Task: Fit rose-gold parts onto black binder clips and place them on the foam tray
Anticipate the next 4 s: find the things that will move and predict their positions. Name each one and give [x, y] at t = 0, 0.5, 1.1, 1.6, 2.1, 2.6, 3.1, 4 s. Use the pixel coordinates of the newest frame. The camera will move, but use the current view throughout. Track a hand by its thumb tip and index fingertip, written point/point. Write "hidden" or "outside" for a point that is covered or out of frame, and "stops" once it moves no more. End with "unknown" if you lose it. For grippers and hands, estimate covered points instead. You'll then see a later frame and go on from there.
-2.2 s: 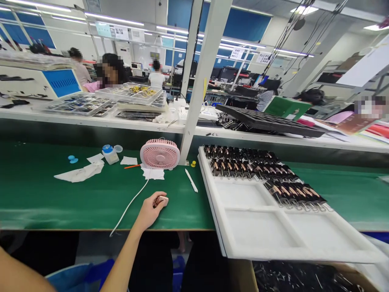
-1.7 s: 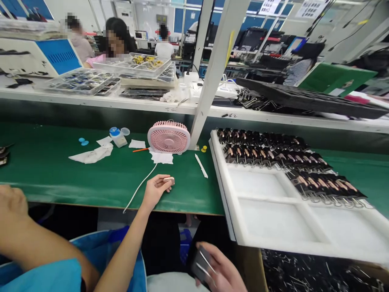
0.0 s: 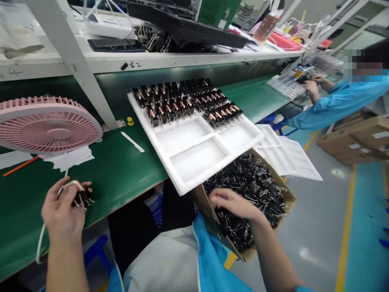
rose-gold square part: [73, 187] [84, 186] [75, 197] [77, 195] [91, 196] [95, 202] [99, 202] [138, 180]
black binder clip: [84, 195] [90, 198] [81, 208] [82, 207] [83, 205] [82, 208] [87, 209] [122, 174]
black binder clip: hidden hidden hidden hidden [175, 223] [110, 194] [110, 199] [151, 187]
left hand: [82, 186]/[70, 178] [89, 187]/[80, 180] [81, 194]/[81, 186] [82, 193]/[82, 186] [98, 195]/[98, 186] [101, 198]/[103, 188] [108, 201]/[111, 192] [52, 196]/[81, 183]
right hand: [210, 200]/[207, 204] [202, 184]/[202, 181] unknown

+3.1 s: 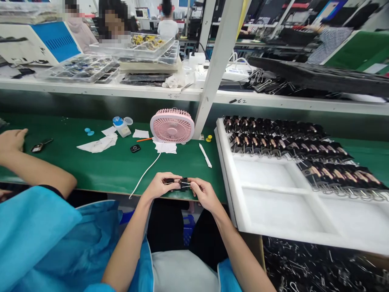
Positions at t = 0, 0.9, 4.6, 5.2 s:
rose-gold square part: [177, 182] [237, 186] [296, 170] [296, 170]
black binder clip: [168, 181] [223, 174] [288, 165] [288, 165]
black binder clip: [184, 184] [243, 197] [296, 179] [296, 179]
black square part: [135, 148] [135, 148] [168, 168] [169, 168]
black binder clip: hidden hidden [202, 244] [192, 176]
left hand: [181, 185]/[183, 179] [162, 161]/[170, 162] [172, 168]/[171, 164] [171, 169]/[169, 163]
right hand: [191, 182]/[185, 180] [245, 200]/[240, 193] [189, 251]/[180, 244] [195, 181]/[193, 179]

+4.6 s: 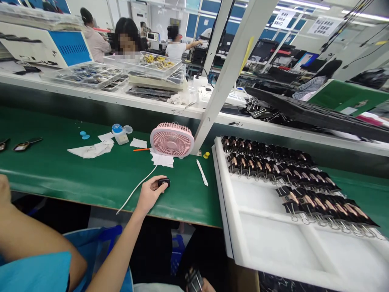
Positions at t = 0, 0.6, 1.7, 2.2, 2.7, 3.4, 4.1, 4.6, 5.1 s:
black square part: [163, 182] [164, 184] [168, 190] [168, 189] [163, 179] [166, 185] [170, 190] stops
black binder clip: [194, 280] [188, 194] [177, 191] [176, 193] [166, 187] [162, 192] stops
black binder clip: hidden hidden hidden hidden hidden hidden hidden [188, 230] [184, 197]
left hand: [168, 184]/[166, 178] [167, 185]/[165, 177] [170, 190]/[169, 184] [173, 193]/[171, 185] [166, 181]/[163, 170] [170, 184]/[165, 173] [172, 190]/[171, 183] stops
right hand: [179, 289]/[168, 278] [192, 200]/[189, 198] [186, 193]/[179, 188] [182, 192]/[176, 188] [209, 285]/[199, 271] [266, 266]/[261, 260] unknown

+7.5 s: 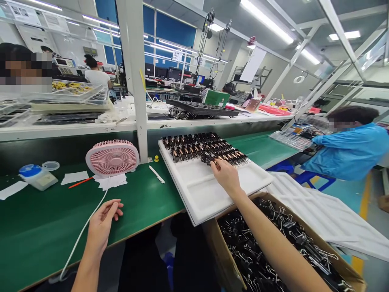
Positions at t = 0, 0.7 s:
right hand: [213, 162]/[213, 162] [230, 171]/[232, 174]

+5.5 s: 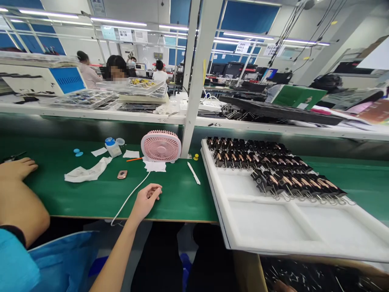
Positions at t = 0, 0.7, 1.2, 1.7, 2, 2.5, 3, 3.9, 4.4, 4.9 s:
rose-gold square part: [122, 174] [122, 175] [128, 173] [145, 166] [174, 176] [177, 176] [175, 175] [172, 177] [172, 174] [174, 184]
black binder clip: hidden hidden [183, 202] [177, 176] [180, 177] [179, 177] [181, 176] [179, 177] [173, 181] [166, 194]
left hand: [161, 188]/[162, 188] [127, 177]/[118, 176] [130, 175]/[125, 171] [148, 167]/[146, 164] [175, 175]/[175, 171] [176, 177]/[176, 174] [174, 174]/[174, 173] [176, 178]/[174, 173] [172, 176]/[167, 168] [175, 186]/[169, 174]

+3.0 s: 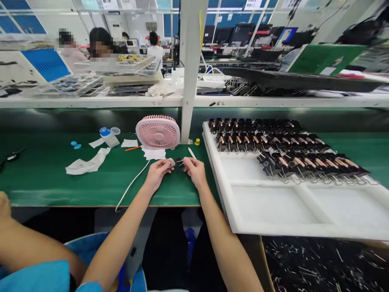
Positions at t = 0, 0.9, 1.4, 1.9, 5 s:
rose-gold square part: [171, 164] [169, 165] [169, 162] [171, 173] [164, 174]
black binder clip: [179, 164] [177, 165] [171, 169] [165, 183] [158, 179]
left hand: [171, 162]/[172, 161] [174, 166]/[172, 161] [169, 164]/[164, 156] [173, 174]/[167, 162] [169, 174]/[164, 168]
right hand: [184, 157]/[182, 162] [183, 159]/[182, 164] [187, 216]/[182, 218] [296, 253]/[294, 249] [187, 289]/outside

